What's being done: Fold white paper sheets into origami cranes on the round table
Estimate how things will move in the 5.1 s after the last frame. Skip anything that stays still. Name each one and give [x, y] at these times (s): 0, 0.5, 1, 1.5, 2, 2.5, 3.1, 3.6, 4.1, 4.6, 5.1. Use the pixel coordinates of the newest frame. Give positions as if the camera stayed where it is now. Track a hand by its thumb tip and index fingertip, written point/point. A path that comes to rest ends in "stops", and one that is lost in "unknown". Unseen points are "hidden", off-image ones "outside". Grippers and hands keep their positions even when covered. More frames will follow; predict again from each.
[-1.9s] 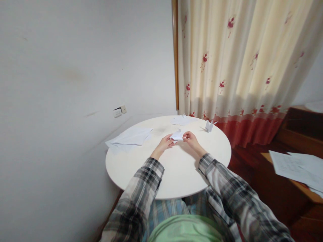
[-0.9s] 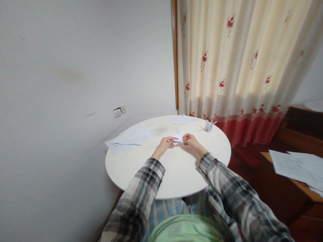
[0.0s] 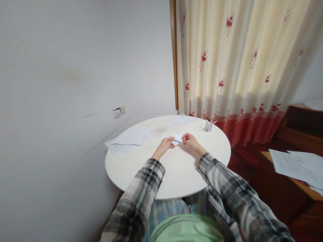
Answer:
right hand: [184, 142]/[183, 139] [184, 142]/[183, 139] [183, 139]/[183, 139] [183, 138]/[182, 139] [183, 136]/[183, 137] [183, 135]/[184, 135] [182, 134]/[182, 135] [181, 138]/[182, 139] [180, 140]/[180, 142] [181, 140]/[181, 141] [182, 144]/[180, 143]

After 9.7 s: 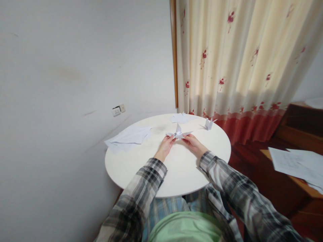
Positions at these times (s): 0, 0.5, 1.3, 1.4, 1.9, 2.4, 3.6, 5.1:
white origami crane: [178, 134] [178, 134] [177, 138] [177, 138] [188, 133] [221, 126] [219, 130] [222, 129]
white paper sheet: [130, 136] [130, 136] [130, 136] [130, 136] [130, 136] [130, 136] [136, 138] [170, 139]
left hand: [174, 136]/[173, 135] [174, 136]/[173, 135] [173, 136]/[172, 135] [172, 137]/[172, 135] [162, 140]/[164, 137] [163, 142]/[166, 140] [150, 140]/[149, 137] [166, 140]/[167, 140]
right hand: [181, 136]/[182, 134] [181, 136]/[182, 134] [180, 136]/[181, 136] [180, 136]/[181, 136] [193, 133]/[194, 135] [224, 128]/[223, 128] [219, 128]/[221, 126] [201, 134]/[199, 134]

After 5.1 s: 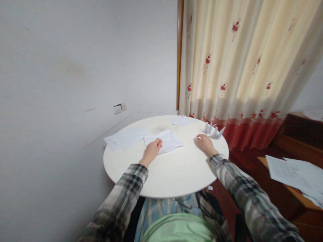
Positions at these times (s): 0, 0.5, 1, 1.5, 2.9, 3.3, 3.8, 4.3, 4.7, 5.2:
white paper sheet: [164, 142] [175, 144] [177, 146] [177, 148] [175, 152] [175, 152] [175, 153] [174, 153] [174, 151] [176, 144]
left hand: [161, 143]/[163, 143] [177, 152]/[177, 146] [167, 146]/[165, 141] [169, 145]/[167, 142] [160, 147]/[162, 145] [159, 148]/[162, 147] [158, 149]/[163, 149] [164, 146]/[163, 147] [164, 147]/[162, 142] [167, 145]/[166, 143]
right hand: [198, 139]/[196, 138] [180, 137]/[176, 133] [179, 143]/[181, 138] [179, 145]/[180, 140] [185, 146]/[184, 144] [186, 147]/[186, 146] [187, 146]/[185, 146] [183, 148]/[182, 146] [185, 150]/[183, 142] [186, 142]/[187, 136]

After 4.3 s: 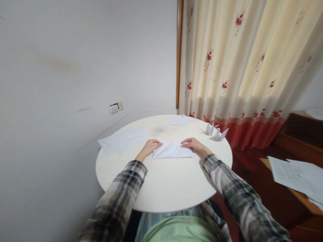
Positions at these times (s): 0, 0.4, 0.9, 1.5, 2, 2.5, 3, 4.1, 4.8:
white paper sheet: [172, 150] [172, 148] [175, 140] [176, 136] [176, 135] [175, 137] [171, 141] [164, 144] [165, 145]
left hand: [162, 144]/[161, 145] [162, 145]/[160, 140] [165, 143]/[164, 141] [165, 140]/[163, 144] [163, 137]/[161, 142] [166, 141]/[165, 142] [162, 143]/[161, 133] [169, 147]/[170, 139] [164, 145]/[163, 139]
right hand: [182, 146]/[181, 145] [184, 148]/[182, 140] [185, 140]/[187, 134] [187, 138]/[187, 134] [186, 137]/[188, 135] [186, 138]/[187, 136] [181, 144]/[182, 140] [159, 141]/[162, 136] [164, 144]/[165, 140]

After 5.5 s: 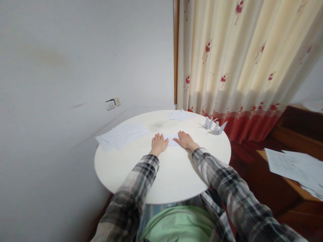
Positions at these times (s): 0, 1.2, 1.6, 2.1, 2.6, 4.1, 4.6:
left hand: [167, 139]/[162, 135] [174, 140]/[172, 136] [176, 141]/[174, 136] [176, 142]/[174, 136] [176, 142]/[172, 135] [171, 140]/[171, 135] [172, 140]/[171, 136]
right hand: [174, 139]/[178, 133] [175, 138]/[178, 133] [179, 136]/[183, 133] [182, 133]/[185, 128] [181, 140]/[173, 137] [171, 152]/[171, 140] [171, 148]/[172, 139]

